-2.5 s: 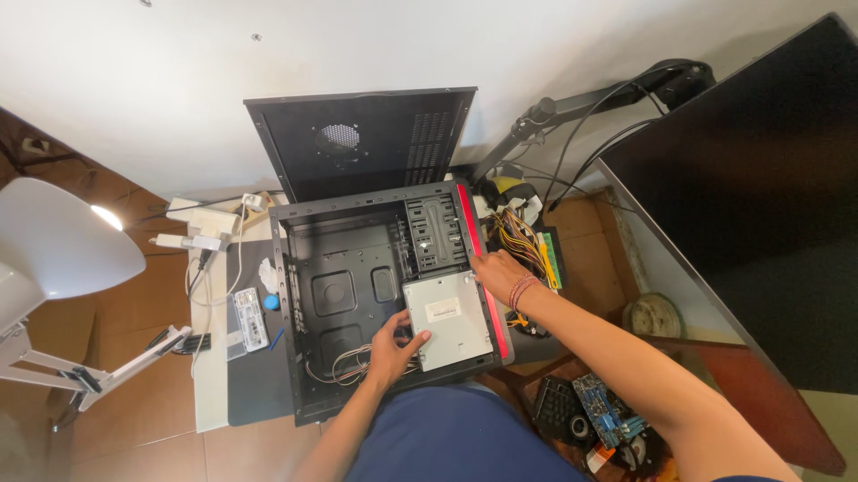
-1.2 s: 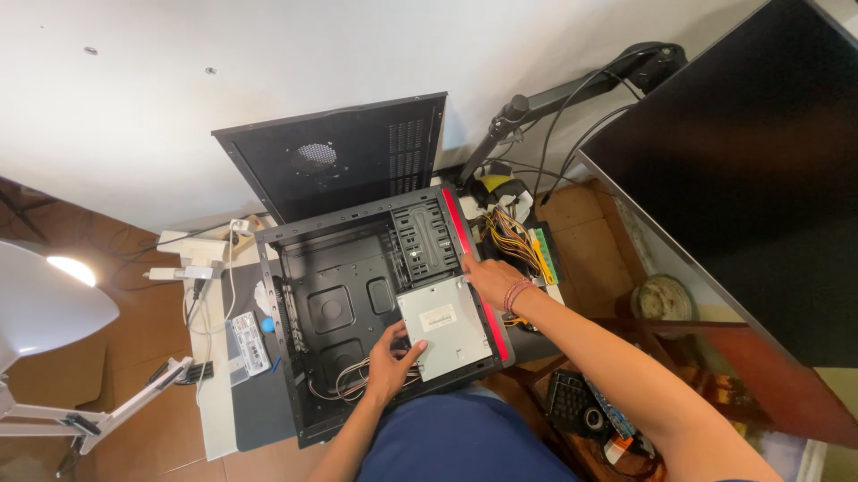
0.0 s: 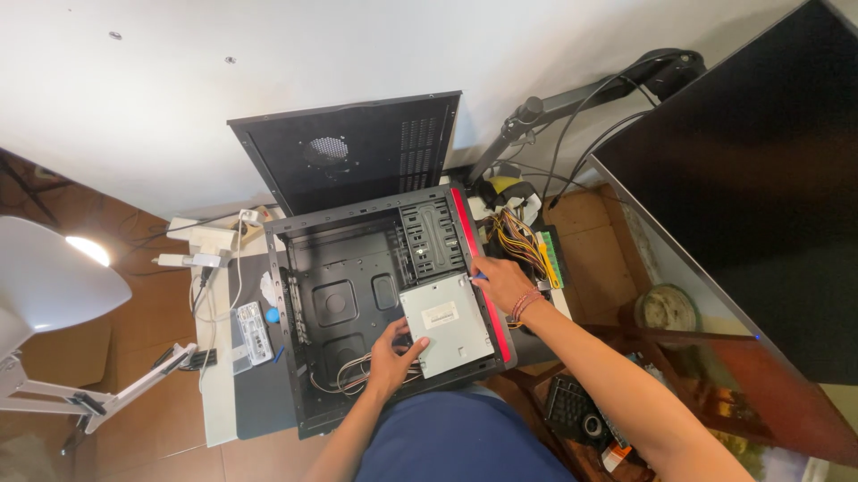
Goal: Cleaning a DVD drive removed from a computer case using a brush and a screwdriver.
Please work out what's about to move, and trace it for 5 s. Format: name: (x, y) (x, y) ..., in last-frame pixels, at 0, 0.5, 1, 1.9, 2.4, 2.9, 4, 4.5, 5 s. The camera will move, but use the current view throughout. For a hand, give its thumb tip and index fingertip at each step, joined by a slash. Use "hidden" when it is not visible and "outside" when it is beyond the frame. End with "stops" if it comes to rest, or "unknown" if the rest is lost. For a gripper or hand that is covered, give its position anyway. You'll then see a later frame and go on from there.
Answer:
small blue screwdriver with yellow cap: (479, 277) (473, 274) (483, 271) (490, 279) (490, 280) (492, 278) (495, 275) stops
left hand: (427, 342)/(408, 319) (424, 341)/(406, 317) (427, 342)/(409, 317) (429, 340)/(411, 316) (429, 341)/(411, 316) (429, 340)/(410, 313) (428, 339)/(405, 309) (427, 340)/(400, 305) (424, 340)/(394, 307)
right hand: (473, 282)/(478, 272) (474, 271)/(481, 266) (482, 275)/(486, 261) (481, 276)/(478, 265) (485, 275)/(479, 264) (486, 277)/(483, 264) (488, 274)/(486, 259) (493, 276)/(493, 260) (492, 276)/(493, 261)

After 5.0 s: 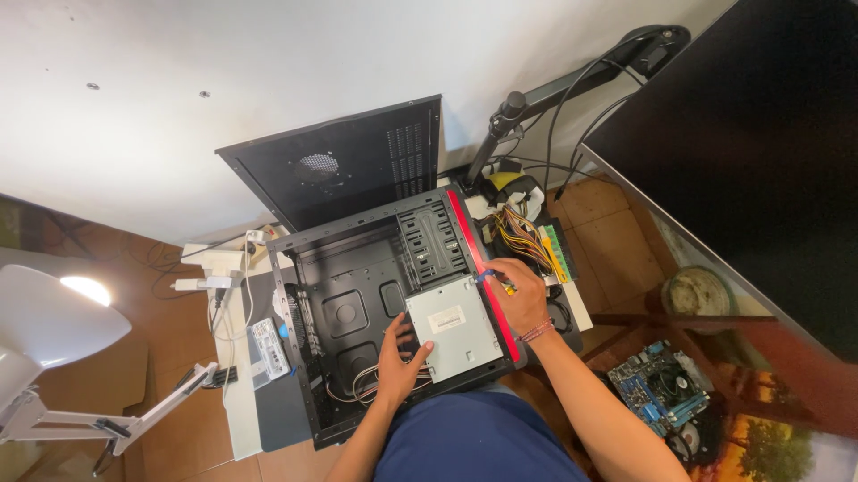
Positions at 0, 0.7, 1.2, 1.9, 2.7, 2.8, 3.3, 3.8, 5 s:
right hand: (489, 279)/(489, 264) (489, 277)/(488, 262) (483, 279)/(482, 268) (481, 279)/(477, 266) (476, 280)/(477, 271) (474, 280)/(474, 271) (479, 275)/(479, 264) (484, 269)/(485, 258) (469, 281)/(477, 281)

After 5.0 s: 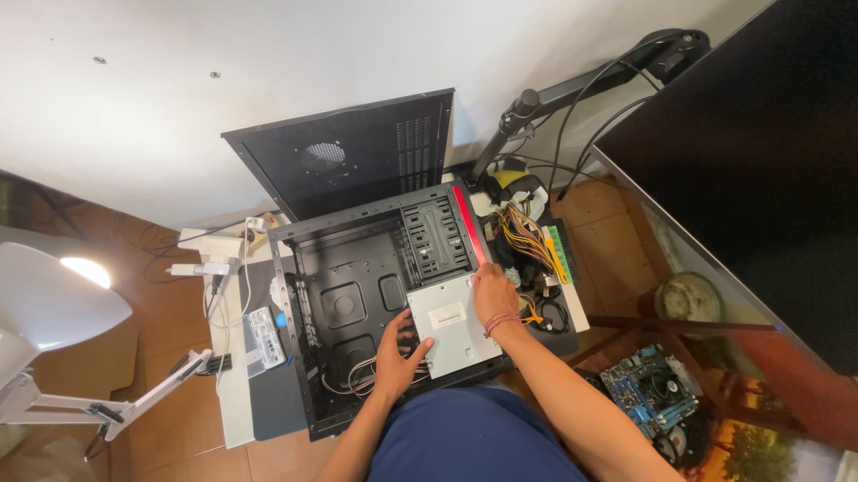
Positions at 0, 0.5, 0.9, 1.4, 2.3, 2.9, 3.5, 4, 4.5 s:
small blue screwdriver with yellow cap: hidden hidden hidden (487, 307) (441, 335) (402, 346) (358, 366) (352, 368) (357, 376)
left hand: (431, 342)/(408, 311) (430, 342)/(407, 311) (429, 343)/(405, 312) (436, 319)/(419, 291) (363, 353)/(364, 351) (222, 388)/(219, 389) (196, 385)/(155, 370) (240, 387)/(224, 366) (171, 381)/(168, 375)
right hand: (473, 277)/(481, 277) (474, 278)/(481, 276) (474, 278)/(477, 275) (465, 283)/(461, 290) (414, 324)/(413, 325) (384, 331)/(380, 332) (351, 350)/(340, 341) (342, 352)/(341, 338) (344, 359)/(346, 350)

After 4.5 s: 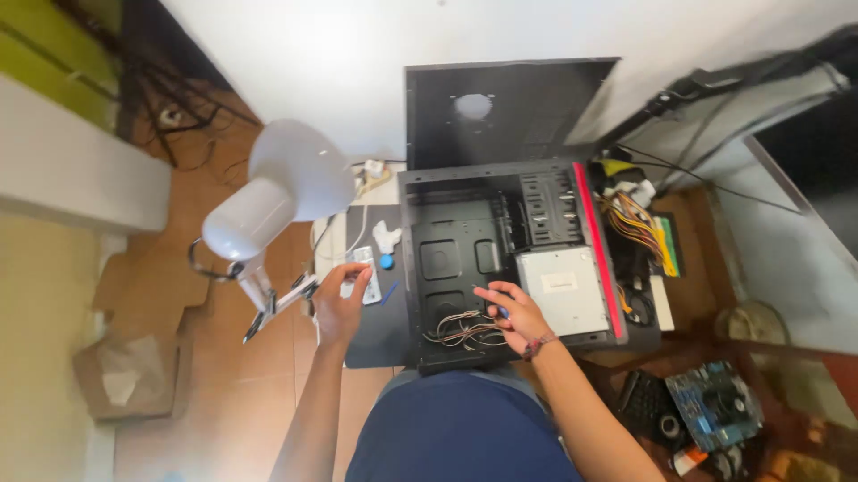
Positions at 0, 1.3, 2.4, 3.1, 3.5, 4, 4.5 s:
left hand: (365, 273)/(360, 267) (351, 321)/(344, 287) (345, 321)/(343, 289) (347, 321)/(341, 288) (343, 326)/(344, 297) (360, 312)/(351, 309) (377, 316)/(382, 307)

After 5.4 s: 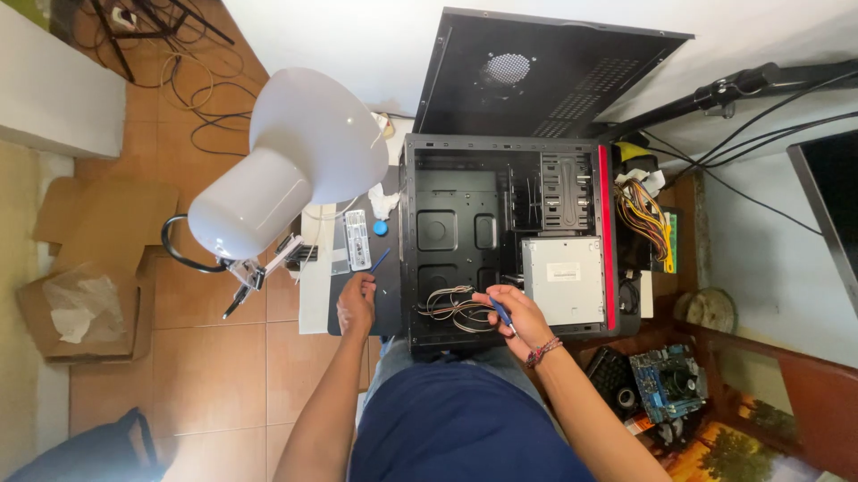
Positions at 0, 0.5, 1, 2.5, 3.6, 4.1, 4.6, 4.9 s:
small blue screwdriver with yellow cap: (503, 315) (511, 309) (612, 283) (590, 237) (584, 251) (576, 254) (570, 254) (569, 252)
left hand: (373, 288)/(372, 282) (387, 284)/(387, 278) (479, 263)/(474, 254) (574, 304)/(553, 272) stops
right hand: (498, 294)/(492, 291) (508, 294)/(494, 298) (617, 279)/(600, 267) (581, 245)/(590, 231) (582, 255)/(580, 251) (582, 258)/(578, 253) (581, 259)/(574, 256) (570, 254)/(580, 251)

